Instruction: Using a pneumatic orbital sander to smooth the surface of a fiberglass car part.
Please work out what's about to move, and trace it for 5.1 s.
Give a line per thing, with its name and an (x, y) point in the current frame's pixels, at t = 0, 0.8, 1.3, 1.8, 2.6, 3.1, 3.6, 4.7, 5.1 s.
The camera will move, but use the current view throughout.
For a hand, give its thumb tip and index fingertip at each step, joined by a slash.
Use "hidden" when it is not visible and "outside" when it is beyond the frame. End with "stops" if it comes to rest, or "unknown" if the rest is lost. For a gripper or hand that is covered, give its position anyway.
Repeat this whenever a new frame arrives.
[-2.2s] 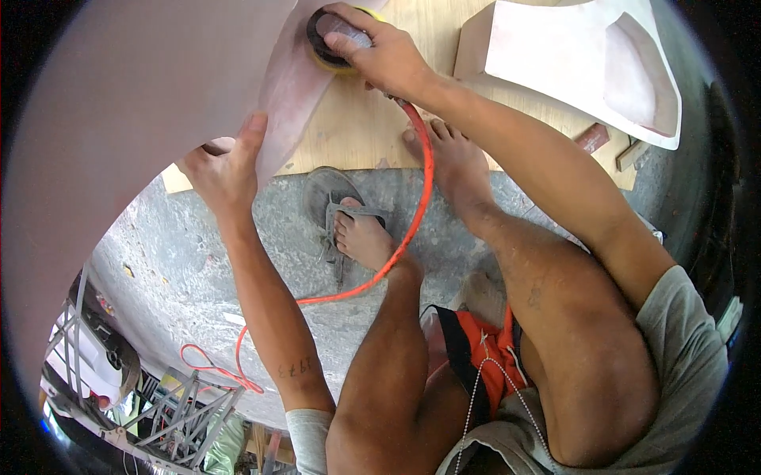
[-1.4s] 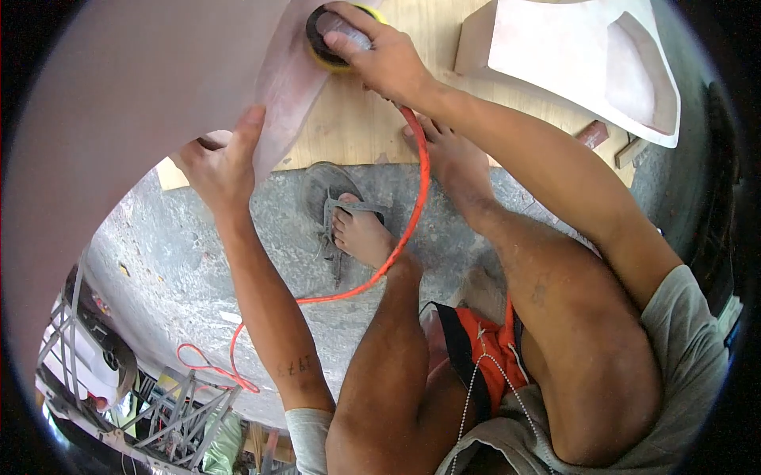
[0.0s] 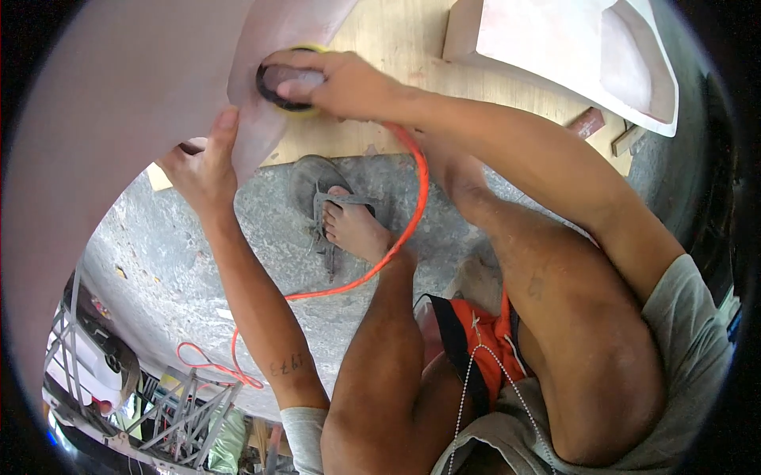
black and yellow pneumatic orbital sander with orange hose: (291, 80) (282, 95) (348, 99) (364, 84) (395, 132) (410, 119) (339, 70) (291, 87) (335, 13)
large pinkish fiberglass car panel: (128, 89) (166, 70) (187, 56) (210, 44) (102, 112) (99, 121) (112, 115) (117, 118) (111, 118)
left hand: (233, 104)/(174, 97) (210, 129)/(185, 118) unknown
right hand: (278, 93)/(270, 63) (270, 123)/(261, 93) (339, 120)/(348, 83) (355, 96)/(364, 78) (395, 107)/(381, 82) (406, 75)/(412, 50) (347, 62)/(338, 29) (324, 115)/(268, 77) (351, 44)/outside

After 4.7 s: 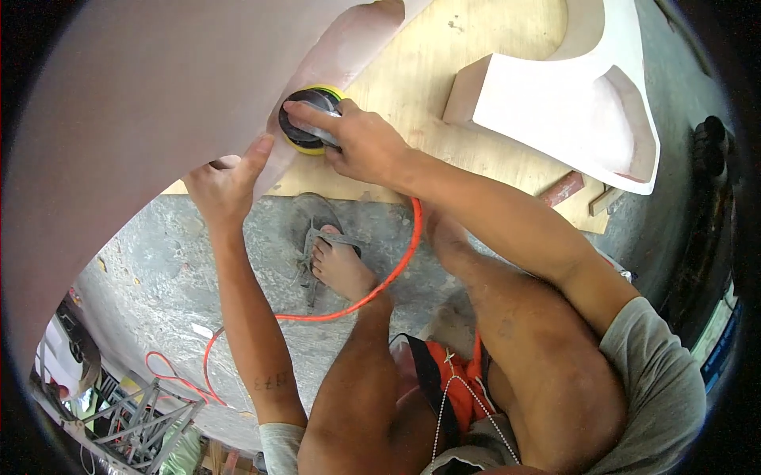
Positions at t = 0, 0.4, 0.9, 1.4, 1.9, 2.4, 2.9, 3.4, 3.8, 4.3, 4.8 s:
black and yellow pneumatic orbital sander with orange hose: (312, 119) (362, 59) (299, 128) (335, 82) (298, 132) (332, 101) (338, 107) (347, 97) (340, 104) (340, 103) (352, 92)
large pinkish fiberglass car panel: (155, 101) (151, 98) (153, 102) (153, 99) (155, 102) (161, 104) (175, 95) (179, 92) (177, 92) (176, 90) (167, 94)
right hand: (335, 151)/(294, 105) (371, 90)/(353, 39) (324, 152)/(283, 106) (347, 115)/(319, 61) (327, 156)/(283, 117) (351, 133)/(314, 84) (351, 142)/(321, 87) (357, 135)/(332, 78) (353, 144)/(325, 87) (350, 143)/(323, 86) (359, 126)/(340, 70)

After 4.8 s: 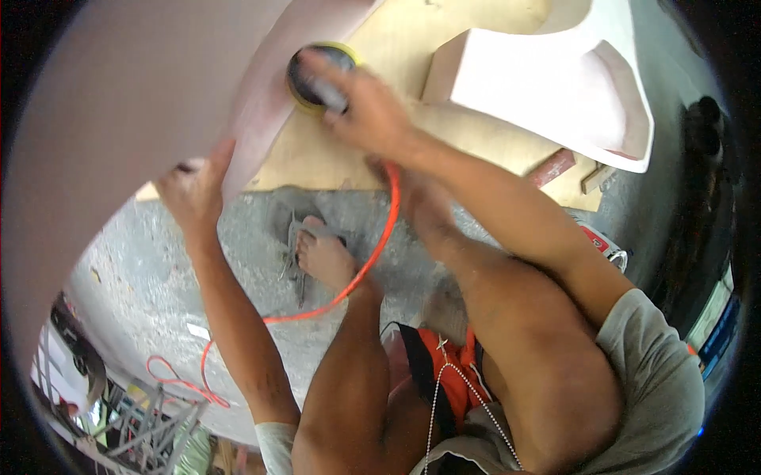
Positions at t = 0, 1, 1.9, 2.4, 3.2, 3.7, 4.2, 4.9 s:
black and yellow pneumatic orbital sander with orange hose: (322, 77) (293, 97) (320, 68) (330, 72) (303, 95) (331, 53) (315, 73) (315, 55)
large pinkish fiberglass car panel: (133, 101) (131, 108) (117, 118) (126, 90) (117, 118) (121, 108) (120, 102) (122, 110)
left hand: (229, 136)/(183, 126) (229, 135)/(180, 121) (236, 127)/(172, 109) (230, 129)/(182, 119) (217, 144)/(181, 130) (219, 141)/(178, 124) (218, 141)/(173, 123) (222, 140)/(179, 125)
right hand: (333, 112)/(308, 55) (316, 128)/(274, 83) (333, 93)/(320, 24) (346, 61)/(356, 52) (298, 108)/(302, 73) (327, 59)/(343, 30) (306, 85)/(321, 54) (307, 64)/(324, 32)

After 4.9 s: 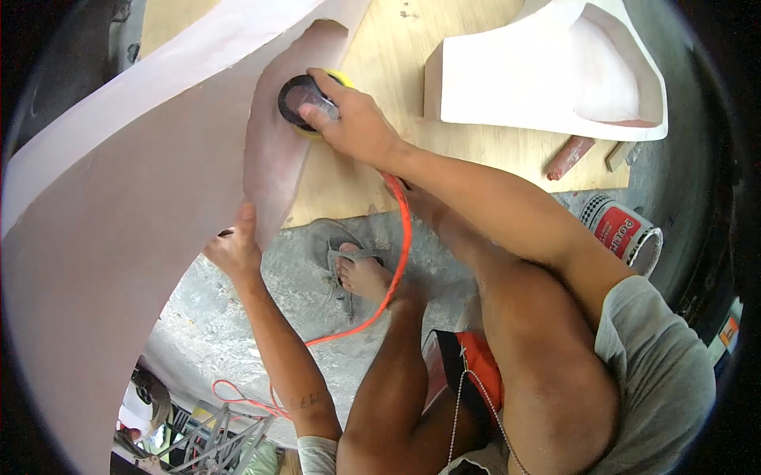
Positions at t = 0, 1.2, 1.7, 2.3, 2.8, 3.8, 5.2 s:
black and yellow pneumatic orbital sander with orange hose: (310, 101) (317, 70) (296, 123) (298, 118) (304, 104) (292, 129) (299, 111)
left hand: (247, 199)/(207, 189) (251, 198)/(211, 185) (248, 200)/(214, 189) (257, 192)/(212, 185) (259, 190)/(213, 184) (255, 191)/(214, 184) (251, 194)/(207, 186)
right hand: (304, 112)/(313, 76) (308, 76)/(322, 40) (292, 134)/(294, 93) (291, 126)/(284, 99) (295, 110)/(291, 84) (288, 136)/(277, 106) (290, 119)/(283, 92)

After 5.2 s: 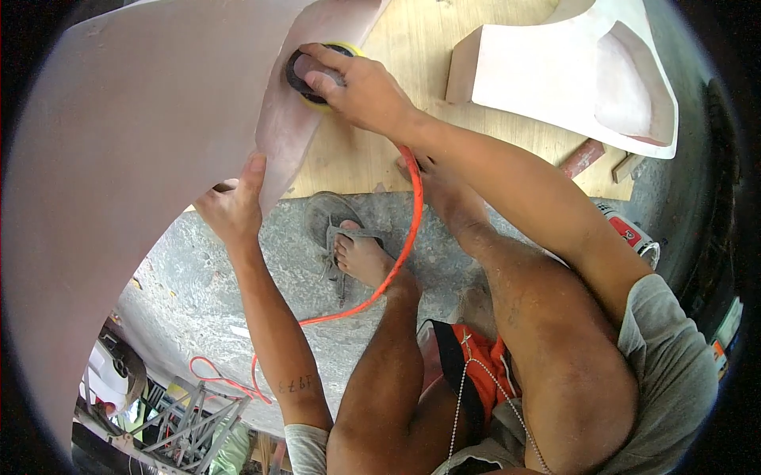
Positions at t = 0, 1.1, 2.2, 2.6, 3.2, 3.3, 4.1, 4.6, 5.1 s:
black and yellow pneumatic orbital sander with orange hose: (320, 74) (301, 114) (308, 105) (344, 61) (350, 41) (349, 39) (340, 57) (346, 62) (348, 61)
large pinkish fiberglass car panel: (145, 125) (144, 133) (149, 134) (160, 136) (156, 130) stops
right hand: (310, 80)/(306, 53) (295, 122)/(286, 93) (301, 113)/(294, 81) (339, 64)/(339, 32) (342, 46)/(344, 19) (340, 43)/(343, 16) (334, 65)/(333, 35) (341, 72)/(341, 41) (341, 70)/(341, 38)

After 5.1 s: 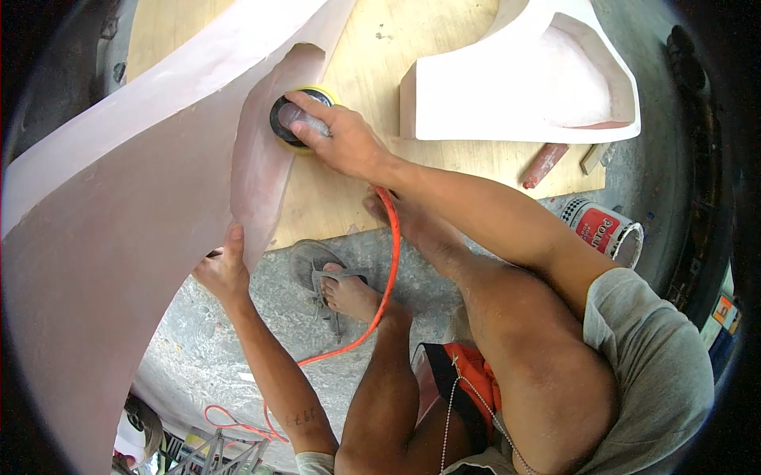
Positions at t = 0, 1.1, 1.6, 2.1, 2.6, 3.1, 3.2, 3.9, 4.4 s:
black and yellow pneumatic orbital sander with orange hose: (302, 118) (297, 124) (298, 124) (301, 94) (297, 135) (305, 108) (303, 111) (271, 182) (271, 179)
large pinkish fiberglass car panel: (145, 199) (144, 199) (144, 200) (145, 198) (143, 198) (141, 203) (136, 201) (139, 215) (147, 211)
right hand: (297, 128)/(293, 95) (291, 136)/(285, 106) (292, 134)/(285, 104) (292, 100)/(293, 70) (293, 142)/(286, 111) (298, 111)/(295, 82) (297, 117)/(294, 88) (266, 193)/(253, 168) (266, 189)/(254, 163)

